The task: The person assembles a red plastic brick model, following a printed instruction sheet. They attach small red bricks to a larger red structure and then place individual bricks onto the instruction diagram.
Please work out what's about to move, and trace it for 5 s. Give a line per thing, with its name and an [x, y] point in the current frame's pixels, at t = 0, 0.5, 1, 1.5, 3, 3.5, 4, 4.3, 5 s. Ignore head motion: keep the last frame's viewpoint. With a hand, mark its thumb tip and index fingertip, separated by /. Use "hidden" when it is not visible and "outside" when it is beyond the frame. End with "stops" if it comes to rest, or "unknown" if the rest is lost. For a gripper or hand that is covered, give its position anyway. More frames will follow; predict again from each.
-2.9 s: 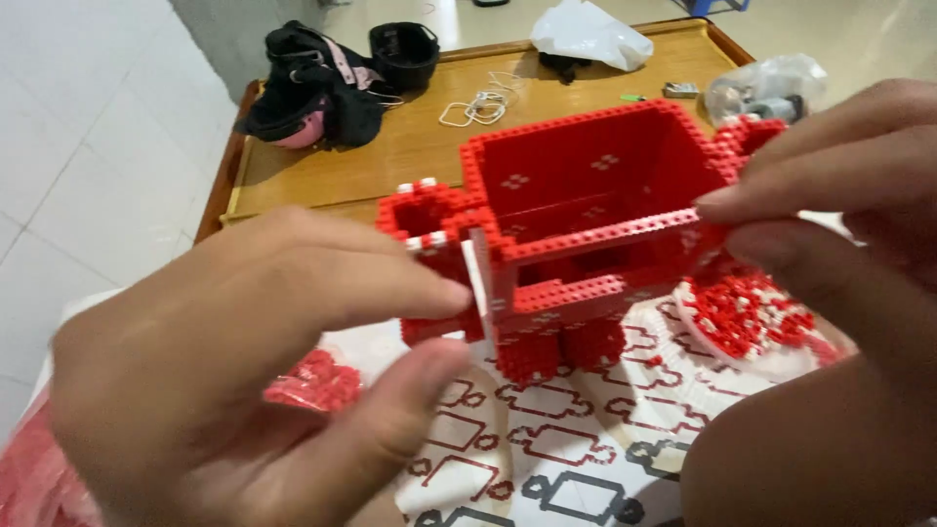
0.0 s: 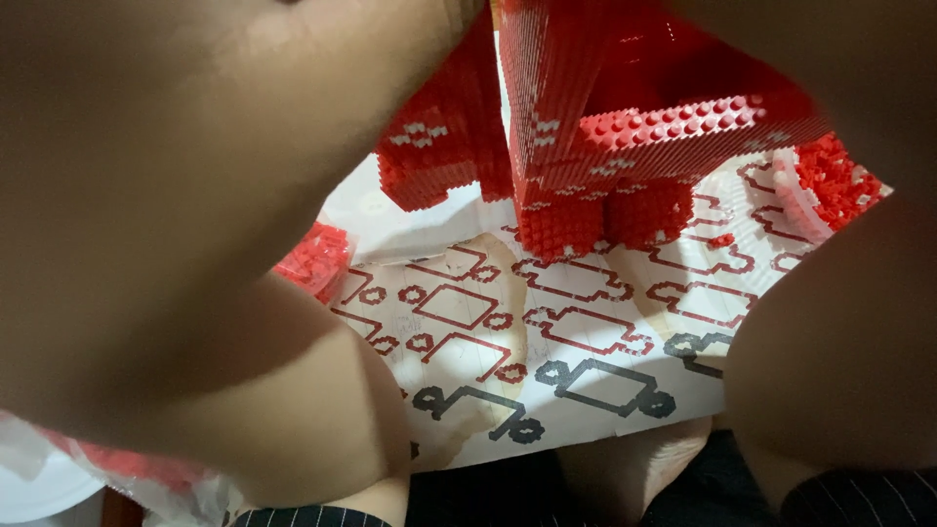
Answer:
large red brick figure model: [615, 117] [614, 58] outside outside outside stops
left hand: [466, 135]/[471, 120] [533, 66]/[546, 32] outside outside outside outside outside outside outside

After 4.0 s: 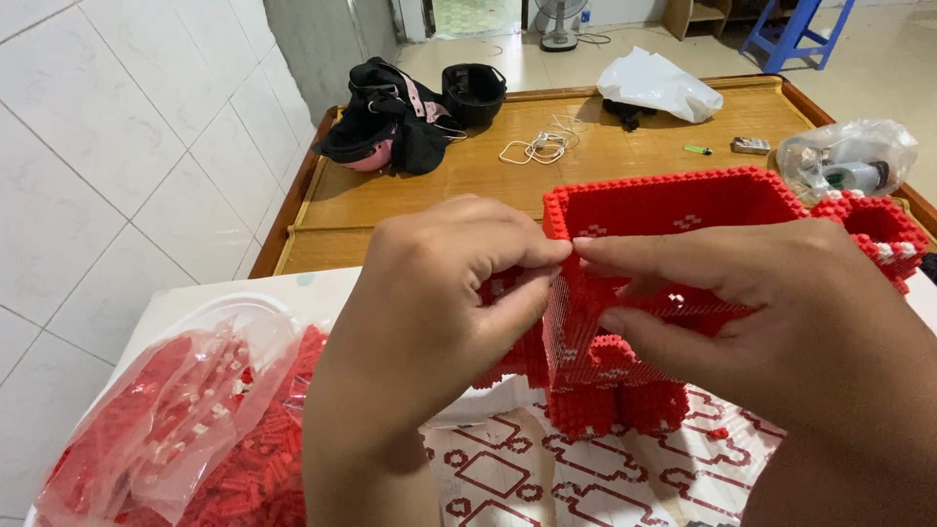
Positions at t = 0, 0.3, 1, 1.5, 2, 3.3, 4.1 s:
left hand: [541, 279]/[572, 253] [542, 276]/[571, 256] [545, 278]/[569, 261] [543, 274]/[564, 265] [547, 277]/[565, 265] [548, 278]/[557, 277] [549, 276]/[555, 280]

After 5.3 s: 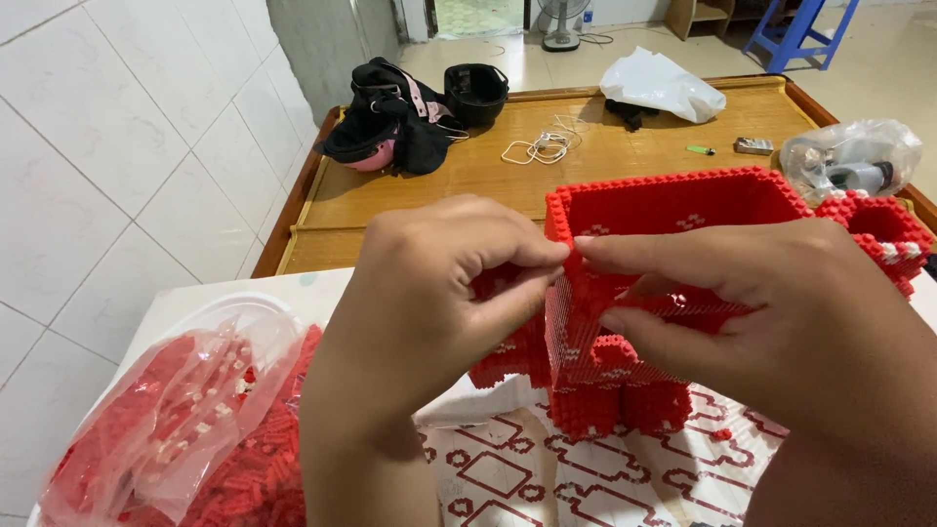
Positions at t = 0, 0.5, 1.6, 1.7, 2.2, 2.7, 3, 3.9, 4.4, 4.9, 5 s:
large red brick figure model: [662, 299] [662, 299] [662, 298] [663, 298] [662, 298] [663, 299] [663, 298] [673, 304] [673, 304] [697, 303] [696, 301]
left hand: [544, 276]/[563, 259] [544, 272]/[570, 257] [547, 273]/[553, 280] [546, 273]/[552, 279] [548, 272]/[551, 279] [549, 277]/[552, 282] [547, 275]/[552, 284] [542, 242]/[568, 188] [523, 228]/[560, 200] [569, 277]/[592, 246] [569, 279]/[591, 246]
right hand: [620, 321]/[585, 248] [617, 325]/[584, 246] [620, 320]/[588, 253] [621, 320]/[588, 253] [618, 323]/[586, 251] [624, 321]/[586, 255] [622, 325]/[584, 255] [735, 279]/[714, 195] [856, 247]/[844, 174] [823, 337]/[838, 165] [816, 338]/[829, 166]

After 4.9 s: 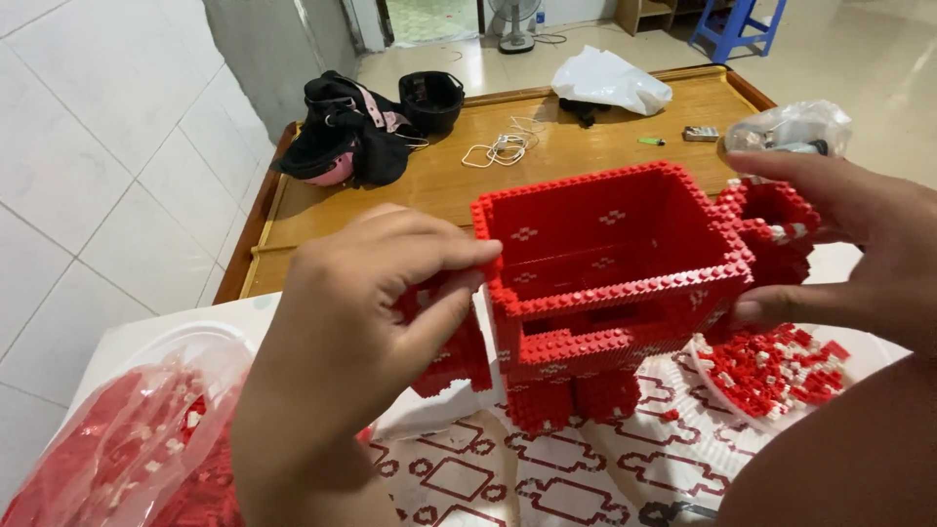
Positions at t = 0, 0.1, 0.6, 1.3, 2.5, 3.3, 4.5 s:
large red brick figure model: [603, 293] [603, 291] [593, 293] [587, 297] [469, 359] hidden [615, 333]
left hand: [480, 279]/[497, 248] [480, 281]/[497, 248] [451, 257]/[465, 207] [418, 270]/[461, 225] [427, 285]/[445, 307] unknown
right hand: [736, 313]/[737, 152] [729, 314]/[729, 153] [737, 315]/[738, 154] [533, 319]/[526, 234] [501, 277]/[543, 318] [791, 390]/[788, 463] [615, 368]/[638, 382]

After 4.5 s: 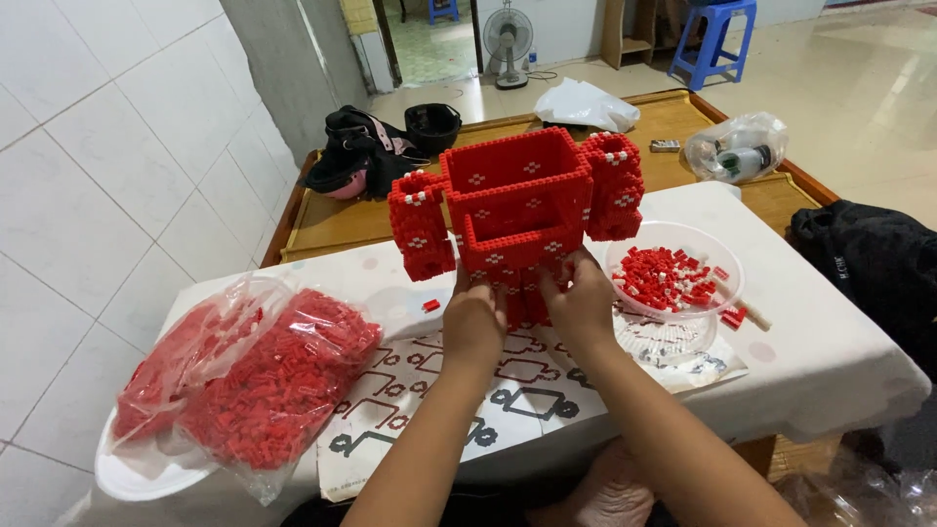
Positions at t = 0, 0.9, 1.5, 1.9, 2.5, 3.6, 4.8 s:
large red brick figure model: [518, 220] [596, 89] [767, 97] [753, 91] [739, 132] [681, 226] hidden
left hand: [486, 305]/[486, 312] [558, 176]/[531, 193] [685, 163]/[669, 178] [676, 159]/[663, 171] [676, 191]/[659, 193] [522, 383]/[494, 377] [534, 387]/[537, 400]
right hand: [541, 271]/[557, 280] [626, 154]/[662, 171] [768, 160]/[791, 181] [759, 152]/[785, 174] [741, 188]/[755, 204] [579, 340]/[576, 352] [552, 394]/[548, 388]

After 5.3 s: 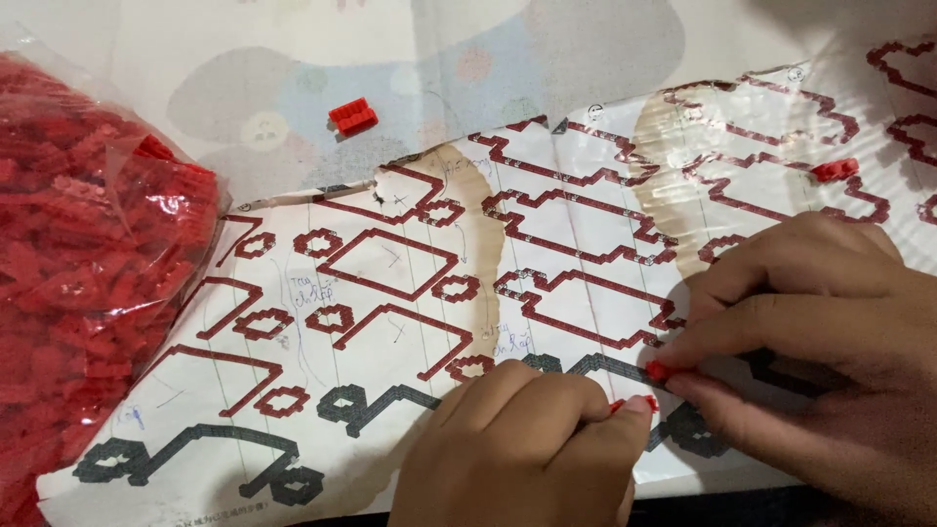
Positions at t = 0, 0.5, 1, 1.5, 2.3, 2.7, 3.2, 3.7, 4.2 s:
small narrow red brick: [657, 370] [655, 366] [665, 361] [744, 298] [839, 303] stops
small narrow red brick: [635, 405] [650, 418] [661, 426] [657, 413] [657, 378] [657, 378] [657, 378] [706, 350] [709, 346]
small short red brick: [834, 171] [834, 171] [834, 171] [834, 171] [819, 181] [616, 428] [612, 412] [617, 414] [630, 396]
left hand: [612, 431]/[644, 417] [590, 422]/[593, 462] [649, 390]/[625, 429] [641, 408]/[637, 373] [567, 411]/[588, 365] [548, 453]/[558, 426] [579, 464]/[553, 443] [612, 422]/[574, 432] [628, 406]/[611, 404]
right hand: [666, 373]/[655, 362] [656, 438]/[639, 383] [659, 369]/[650, 333] [745, 302]/[729, 273] [837, 200]/[837, 149] [627, 416]/[617, 408] [657, 406]/[645, 348] [702, 353]/[694, 334] [896, 265]/[895, 239]

